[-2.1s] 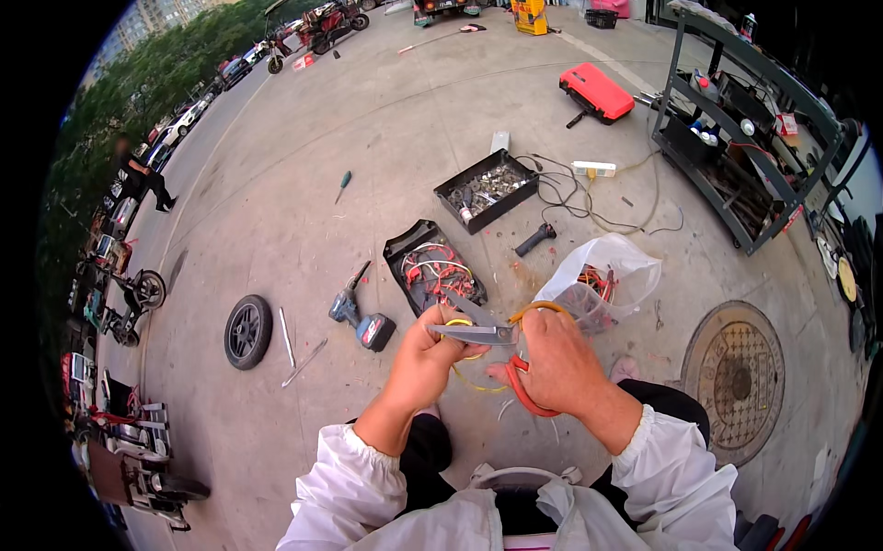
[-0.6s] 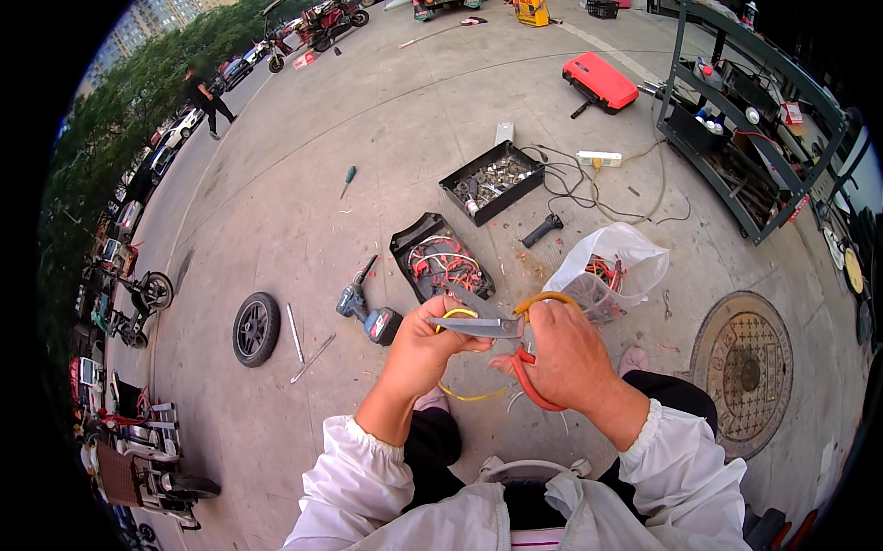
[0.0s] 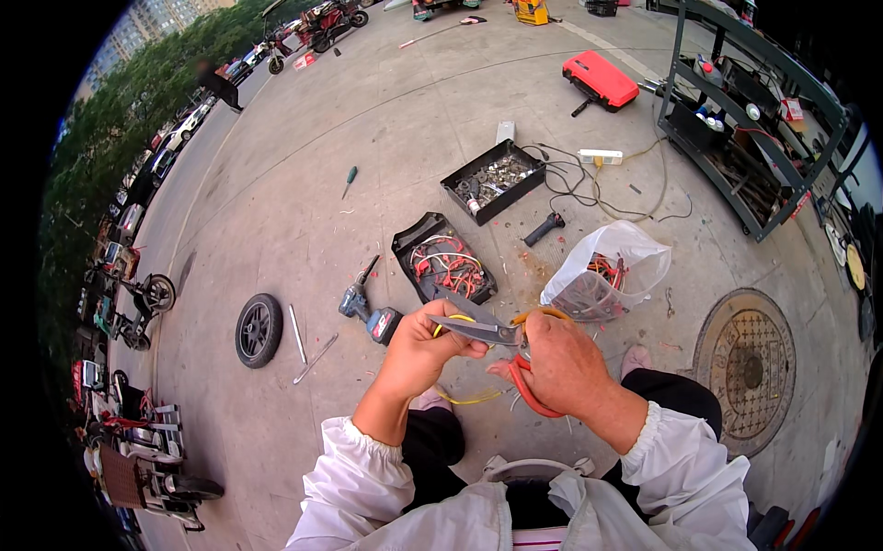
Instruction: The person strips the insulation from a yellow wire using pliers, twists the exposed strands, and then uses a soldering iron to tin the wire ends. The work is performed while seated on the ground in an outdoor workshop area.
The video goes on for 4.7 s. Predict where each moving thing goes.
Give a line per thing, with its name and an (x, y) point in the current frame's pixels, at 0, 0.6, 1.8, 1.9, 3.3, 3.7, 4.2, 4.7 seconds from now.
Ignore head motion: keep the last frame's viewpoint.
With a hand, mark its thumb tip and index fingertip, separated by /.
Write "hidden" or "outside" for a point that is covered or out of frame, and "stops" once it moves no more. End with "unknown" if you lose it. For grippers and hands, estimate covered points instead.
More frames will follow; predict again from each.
left hand: (472, 336)/(471, 328) (461, 337)/(465, 333) (441, 306)/(455, 304) (440, 305)/(456, 305) (451, 321)/(452, 314) (448, 318)/(450, 312) (443, 318)/(449, 313) (438, 312)/(437, 309)

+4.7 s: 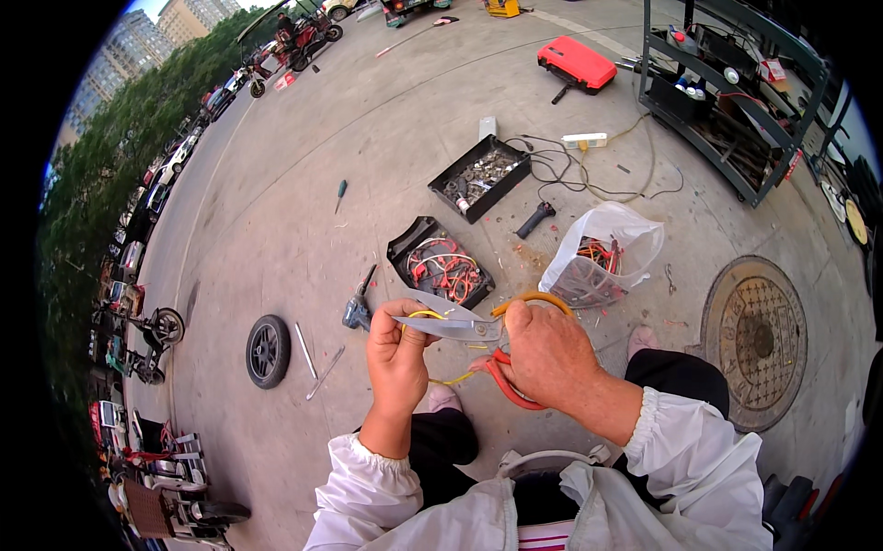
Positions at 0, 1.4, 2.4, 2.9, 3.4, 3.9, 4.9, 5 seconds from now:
scissors with red and orange handles: (490, 329) (531, 282) (499, 344) stops
yellow wire with ring terminals: (436, 380) (453, 411) (430, 414) (436, 413) (450, 379) (463, 345) (458, 400) (459, 402)
left hand: (422, 314)/(422, 312) (496, 351)/(505, 350) (464, 336)/(469, 339) (460, 323)/(454, 320) (452, 326)/(453, 320) (457, 316)/(459, 322) (480, 338)/(455, 345) (480, 340)/(450, 350)
right hand: (478, 368)/(524, 324) (508, 308)/(515, 321) (487, 370)/(513, 368) (481, 357)/(513, 371) (486, 358)/(513, 370) (480, 363)/(517, 347) (481, 372)/(522, 340) (482, 375)/(520, 345)

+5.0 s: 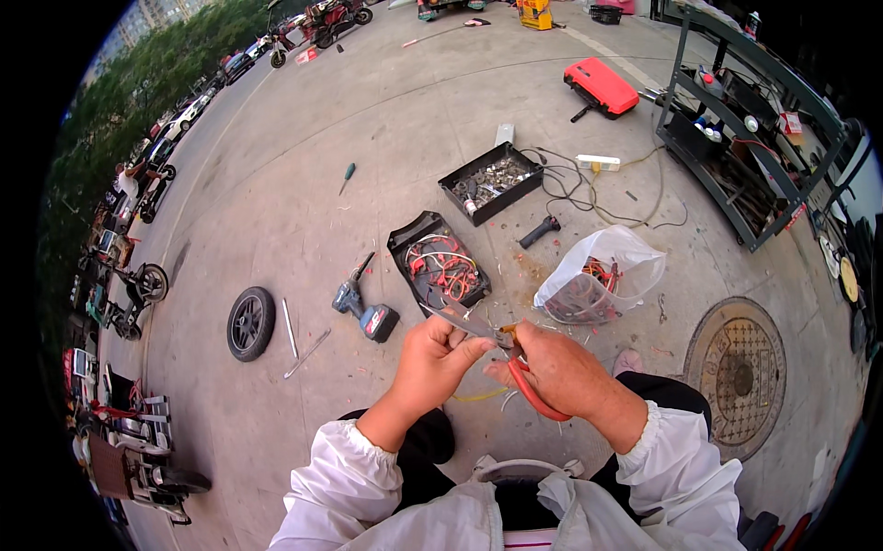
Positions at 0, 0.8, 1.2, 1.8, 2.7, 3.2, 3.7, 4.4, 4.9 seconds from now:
scissors with red and orange handles: (506, 342) (505, 331) (502, 331) (502, 335) (501, 342) (500, 346) (495, 359) (495, 365) (546, 318)
yellow wire with ring terminals: (461, 398) (472, 364) (478, 355) (454, 321) (489, 352) (485, 361) (481, 364) (475, 409) (487, 409)
left hand: (490, 339)/(457, 345) (465, 313)/(483, 312) (463, 315)/(475, 315) (433, 310)/(444, 314) (423, 314)/(445, 317) (419, 313)/(442, 316) (434, 313)/(445, 315) (438, 321)/(448, 319) (452, 322)/(463, 319)
right hand: (488, 374)/(525, 349) (478, 366)/(524, 333) (477, 369)/(527, 334) (490, 370)/(534, 333) (487, 380)/(532, 338) (481, 387)/(525, 344) (481, 385)/(511, 381) (511, 343)/(507, 412) (507, 344)/(507, 337)

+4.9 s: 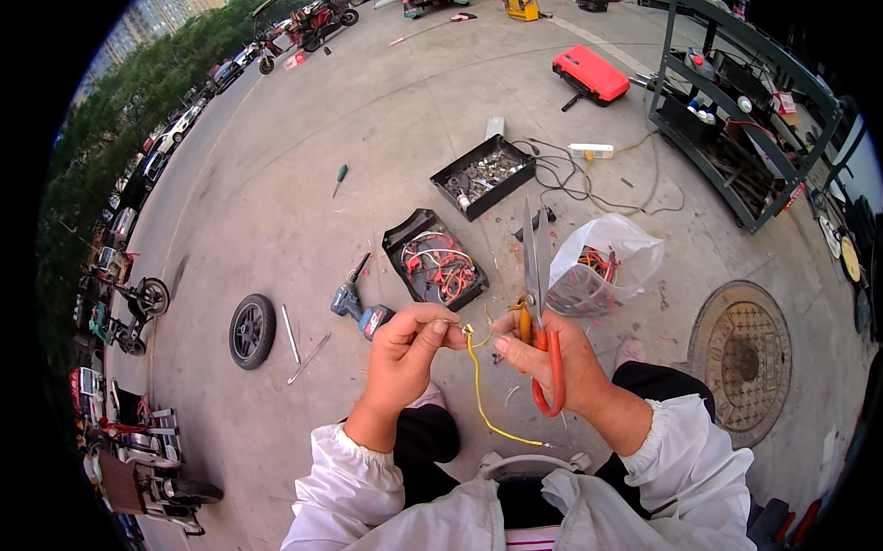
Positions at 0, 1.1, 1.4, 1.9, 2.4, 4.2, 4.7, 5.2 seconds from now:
scissors with red and orange handles: (538, 314) (511, 334) (511, 336) (532, 315) (545, 312) (568, 393) (563, 428) (563, 428)
yellow wire with ring terminals: (481, 410) (488, 341) (487, 328) (496, 342) (502, 341) (432, 314) (491, 314) (498, 349)
left hand: (442, 323)/(453, 319) (485, 345)/(493, 357) (489, 349)/(497, 364) (493, 359)/(504, 365) (491, 360)/(506, 366) (420, 340)/(427, 348) (463, 371)/(469, 365) (482, 359)/(482, 352)
right hand: (499, 344)/(500, 336) (499, 346)/(501, 339) (501, 344)/(503, 340) (507, 339)/(498, 343) (514, 344)/(504, 347) (566, 407)/(579, 406) (497, 366)/(485, 346) (503, 351)/(497, 347)

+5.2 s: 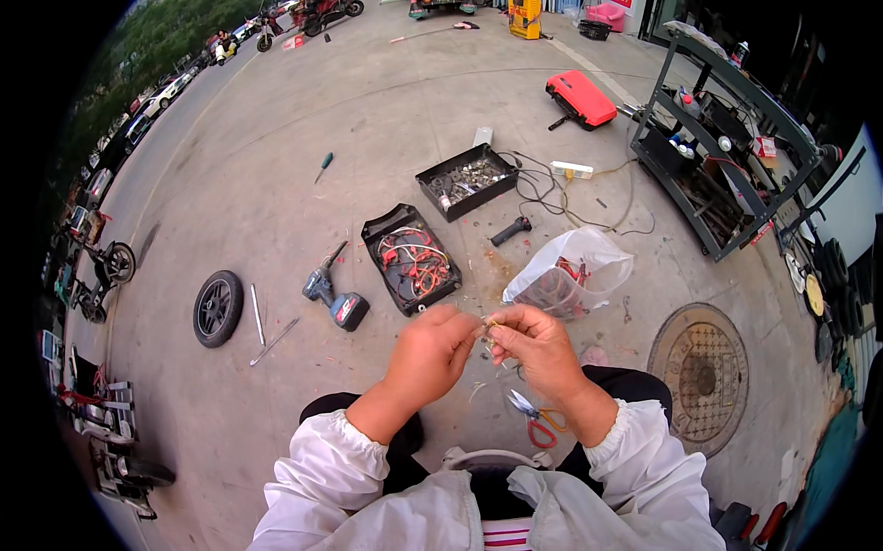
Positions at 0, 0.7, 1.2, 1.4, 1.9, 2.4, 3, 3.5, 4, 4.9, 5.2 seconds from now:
yellow wire with ring terminals: (490, 326) (501, 339) (488, 333) (482, 308) (488, 342) (496, 319) (512, 344) (553, 356) (549, 330) (520, 325) (488, 289)
left hand: (473, 335)/(474, 328) (488, 343)/(491, 331) (483, 333)/(489, 350) (480, 337)/(486, 352) (477, 353)/(468, 352) (462, 354)/(456, 369) (476, 406)/(466, 416) (503, 391)/(480, 414) (510, 362)/(491, 390) (491, 351)/(487, 371) (489, 361)/(488, 360)
right hand: (494, 328)/(488, 325) (513, 320)/(503, 320) (495, 331)/(488, 329) (490, 339)/(484, 327) (497, 345)/(505, 338) (499, 354)/(510, 338) (489, 409)/(499, 404) (518, 401)/(531, 419) (542, 372)/(543, 390) (508, 360)/(503, 336) (508, 355)/(510, 344)

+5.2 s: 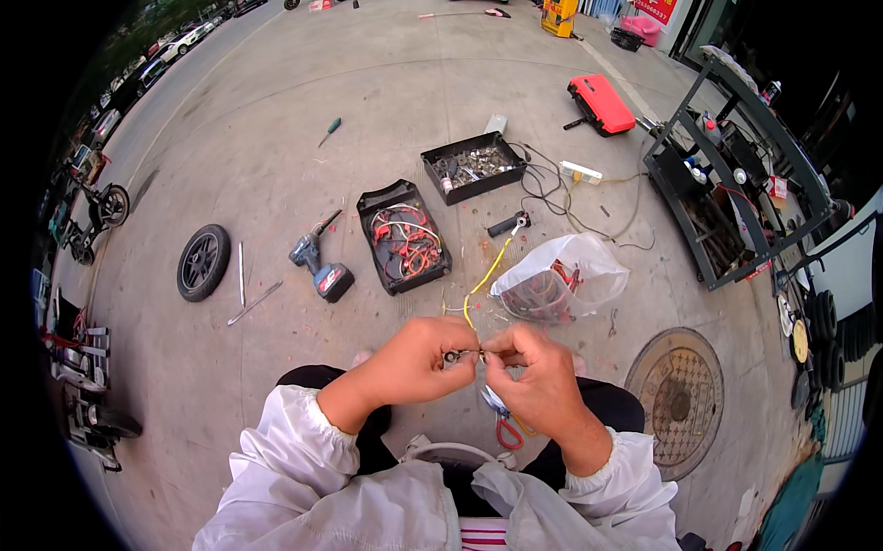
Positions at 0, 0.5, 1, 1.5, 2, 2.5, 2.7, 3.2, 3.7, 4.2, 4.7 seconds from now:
yellow wire with ring terminals: (477, 287) (494, 273) (472, 345) (482, 387) (437, 397) (470, 383) (462, 370) (467, 360) (464, 364) (477, 371) (491, 394)
left hand: (468, 362)/(467, 361) (469, 360)/(472, 354) (448, 356)/(450, 350) (452, 353)/(448, 359) (459, 340)/(462, 357) (461, 347)/(458, 349) (459, 341)/(453, 348) (461, 346)/(455, 348) (458, 345)/(455, 347) (456, 353)/(456, 350) (454, 351)/(460, 341)
right hand: (489, 358)/(493, 347) (493, 351)/(490, 340) (487, 350)/(486, 340) (476, 352)/(473, 343) (474, 361)/(474, 336) (473, 362)/(478, 343) (471, 361)/(481, 344) (480, 351)/(485, 345) (480, 357)/(482, 345) (484, 349)/(483, 330) (481, 349)/(482, 341)

